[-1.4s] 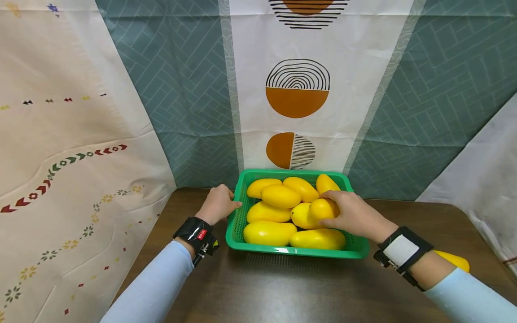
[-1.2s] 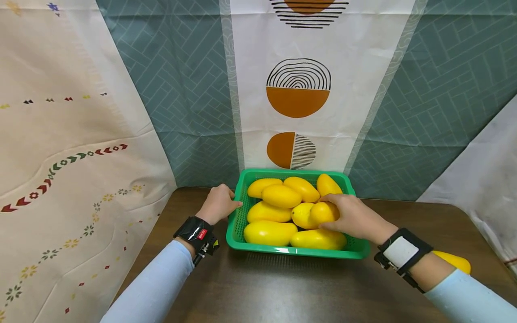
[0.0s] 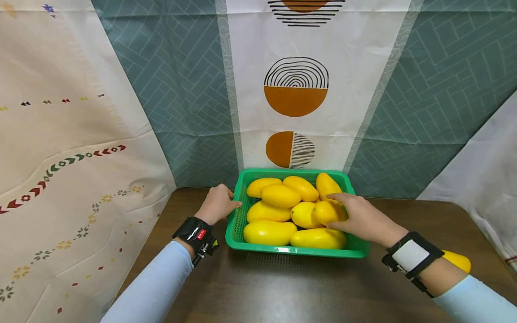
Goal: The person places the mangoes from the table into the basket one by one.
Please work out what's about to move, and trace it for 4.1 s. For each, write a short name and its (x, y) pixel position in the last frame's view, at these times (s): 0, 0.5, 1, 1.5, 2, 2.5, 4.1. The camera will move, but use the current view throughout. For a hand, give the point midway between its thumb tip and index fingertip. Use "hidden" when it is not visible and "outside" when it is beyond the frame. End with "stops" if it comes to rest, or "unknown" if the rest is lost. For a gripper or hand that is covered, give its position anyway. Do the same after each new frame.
long yellow mango: (452, 261) (452, 261) (452, 261) (452, 261) (442, 268) (419, 250) hidden
right hand: (325, 212) (361, 206) (403, 236) (425, 259) (433, 263) (412, 245) unknown

